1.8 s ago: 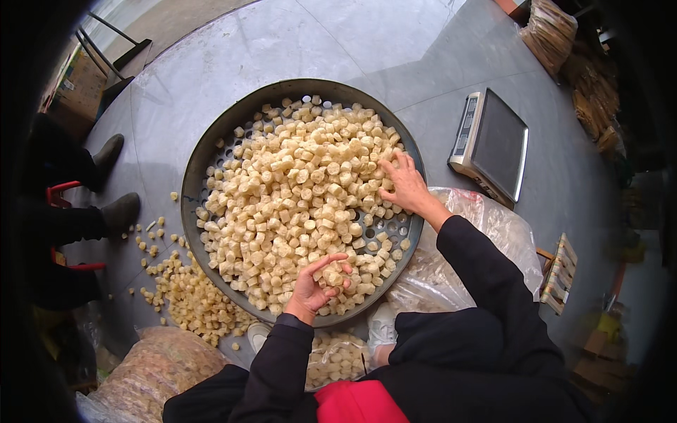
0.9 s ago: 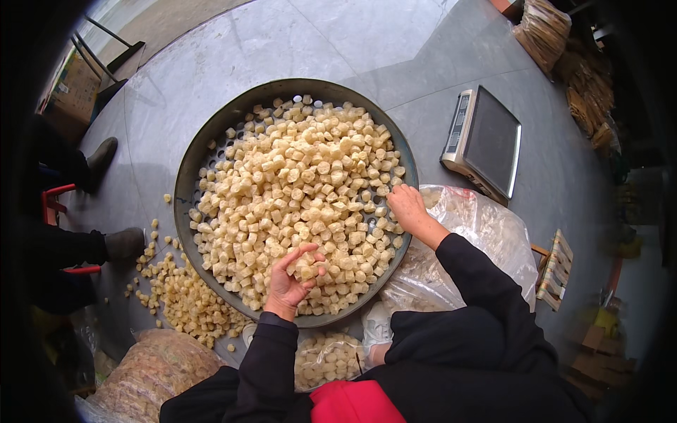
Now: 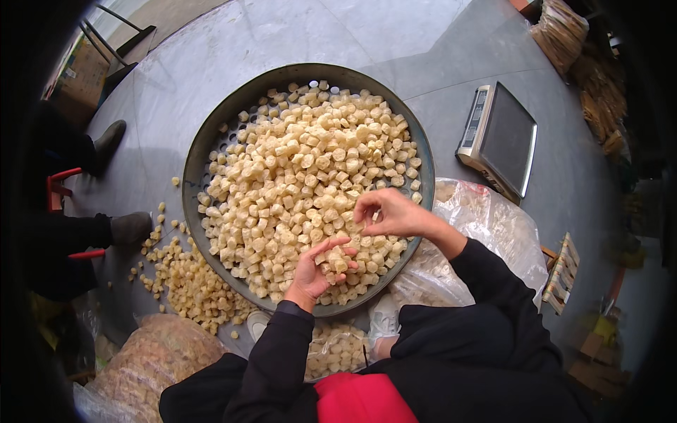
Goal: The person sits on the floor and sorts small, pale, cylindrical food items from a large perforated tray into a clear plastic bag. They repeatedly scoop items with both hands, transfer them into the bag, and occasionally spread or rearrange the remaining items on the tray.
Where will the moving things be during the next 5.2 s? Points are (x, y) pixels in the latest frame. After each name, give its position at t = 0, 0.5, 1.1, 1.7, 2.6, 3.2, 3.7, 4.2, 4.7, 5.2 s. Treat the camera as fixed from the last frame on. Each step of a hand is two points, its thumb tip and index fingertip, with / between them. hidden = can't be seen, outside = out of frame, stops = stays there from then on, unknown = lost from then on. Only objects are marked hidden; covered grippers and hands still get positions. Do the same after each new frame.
handful of pale cylindrical food pieces: (333, 262) (225, 242) hidden hidden hidden hidden hidden hidden hidden hidden
left hand: (324, 240)/(346, 239) (209, 232)/(216, 216) (173, 294)/(178, 286) (287, 236)/(253, 219) (285, 244)/(260, 224) (296, 214)/(306, 209) (307, 223)/(319, 232) (308, 224)/(321, 228) (312, 226)/(331, 236) (304, 228)/(327, 230)
right hand: (365, 232)/(361, 221) (365, 225)/(361, 222) (369, 234)/(365, 231) (388, 153)/(385, 134) (328, 232)/(310, 217) (329, 219)/(325, 208) (385, 145)/(382, 143) (387, 155)/(386, 151) (381, 193)/(378, 184) (399, 192)/(395, 187)

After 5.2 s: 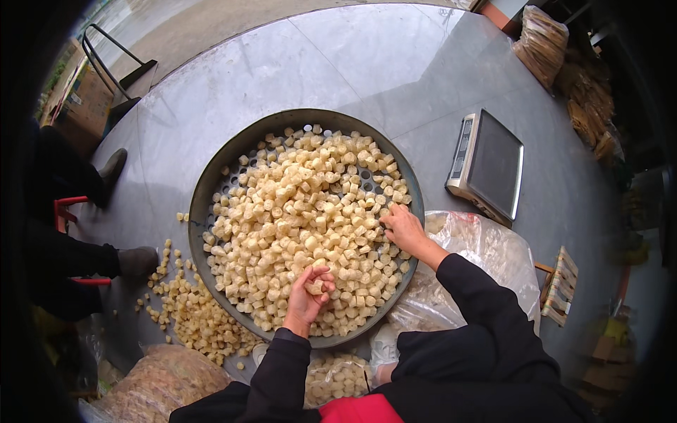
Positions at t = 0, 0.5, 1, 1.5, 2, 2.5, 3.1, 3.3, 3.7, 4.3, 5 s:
left hand: (304, 266)/(325, 268) (303, 262)/(330, 255) (321, 263)/(343, 264) (313, 264)/(328, 269) (310, 263)/(327, 266) (311, 266)/(327, 269) (305, 267)/(320, 269) (307, 267)/(321, 269) (310, 265)/(328, 265) stops
right hand: (391, 229)/(388, 224) (381, 233)/(383, 226) (355, 252)/(366, 245) (370, 216)/(365, 204) (378, 216)/(374, 214) (358, 225)/(357, 211) (383, 189)/(387, 181) (384, 188)/(387, 181) (348, 226)/(357, 221) (350, 248)/(359, 237) (347, 240)/(342, 232)

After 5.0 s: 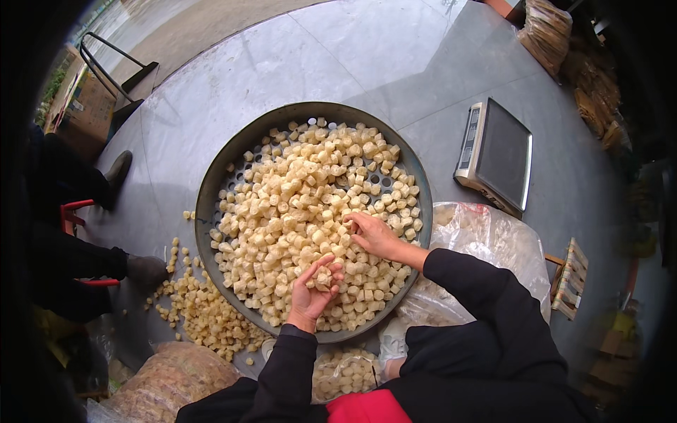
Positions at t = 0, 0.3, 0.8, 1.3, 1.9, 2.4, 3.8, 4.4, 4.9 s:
right hand: (355, 233)/(349, 225) (332, 227)/(326, 220) (352, 219)/(351, 206) (376, 230)/(360, 210) (380, 204)/(380, 198) (376, 176)/(358, 150) (377, 224)/(369, 207) (357, 145)/(354, 128) (341, 189)/(333, 171)

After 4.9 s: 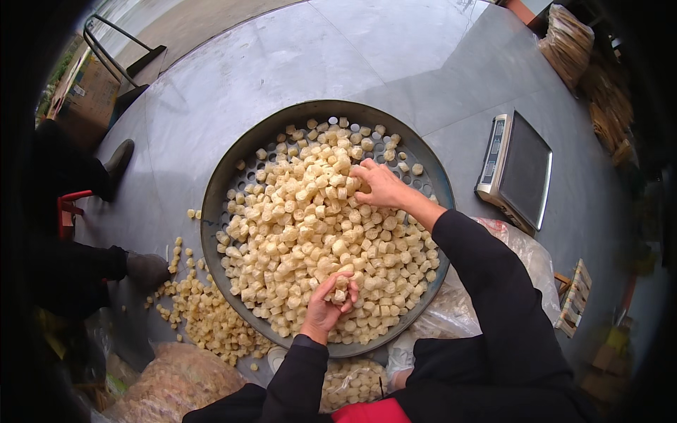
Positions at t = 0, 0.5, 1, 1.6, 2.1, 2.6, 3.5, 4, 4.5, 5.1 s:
handful of pale cylindrical food pieces: (338, 291) (336, 292) (335, 291) (330, 294) (245, 297) (246, 299) (291, 287) (241, 294) hidden hidden
left hand: (332, 276)/(349, 273) (329, 276)/(346, 273) (328, 276)/(345, 273) (318, 276)/(337, 275) (230, 288)/(236, 282) (228, 291)/(235, 278) (272, 274)/(291, 265) (228, 287)/(232, 277) (193, 316)/(195, 326) (252, 298)/(239, 275)
right hand: (359, 196)/(351, 176) (381, 278)/(359, 264) (396, 229)/(392, 219) (379, 254)/(373, 238) (354, 328)/(330, 325) (341, 319)/(317, 301) (336, 235)/(330, 223) (328, 300)/(315, 294) (352, 332)/(330, 323) (339, 232)/(317, 209)

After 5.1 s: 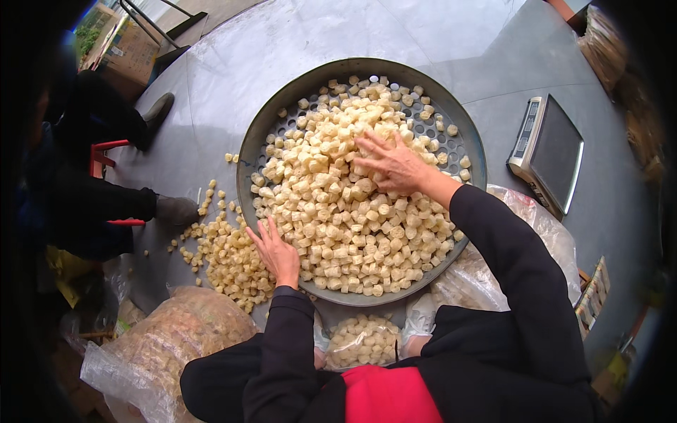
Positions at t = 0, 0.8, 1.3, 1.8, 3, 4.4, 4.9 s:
left hand: (279, 241)/(270, 216) (279, 241)/(276, 222) (278, 241)/(277, 223) (280, 240)/(278, 223) (282, 239)/(279, 223) (325, 235)/(317, 194) (376, 231)/(377, 196)
right hand: (375, 182)/(356, 157) (385, 291)/(364, 287) (396, 226)/(370, 226) (420, 150)/(401, 127) (441, 164)/(437, 146) (421, 170)/(423, 173) (437, 155)/(427, 151)

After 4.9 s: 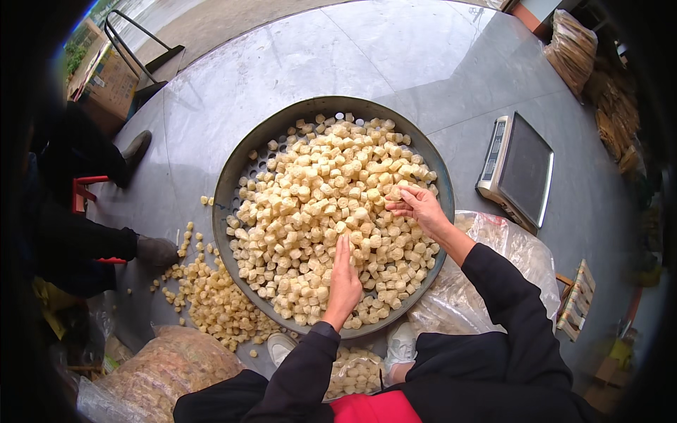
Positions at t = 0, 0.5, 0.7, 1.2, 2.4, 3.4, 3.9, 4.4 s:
left hand: (348, 268)/(346, 235) (272, 258)/(240, 246) (273, 240)/(234, 228) (332, 237)/(306, 194) (274, 265)/(258, 253) (328, 259)/(314, 238) (275, 263)/(266, 252) (331, 267)/(312, 248)
right hand: (403, 189)/(393, 186) (398, 198)/(389, 196) (408, 195)/(405, 190) (415, 185)/(407, 168) (414, 188)/(406, 168) (412, 188)/(406, 169) (389, 215)/(372, 202) (370, 259)/(352, 255)

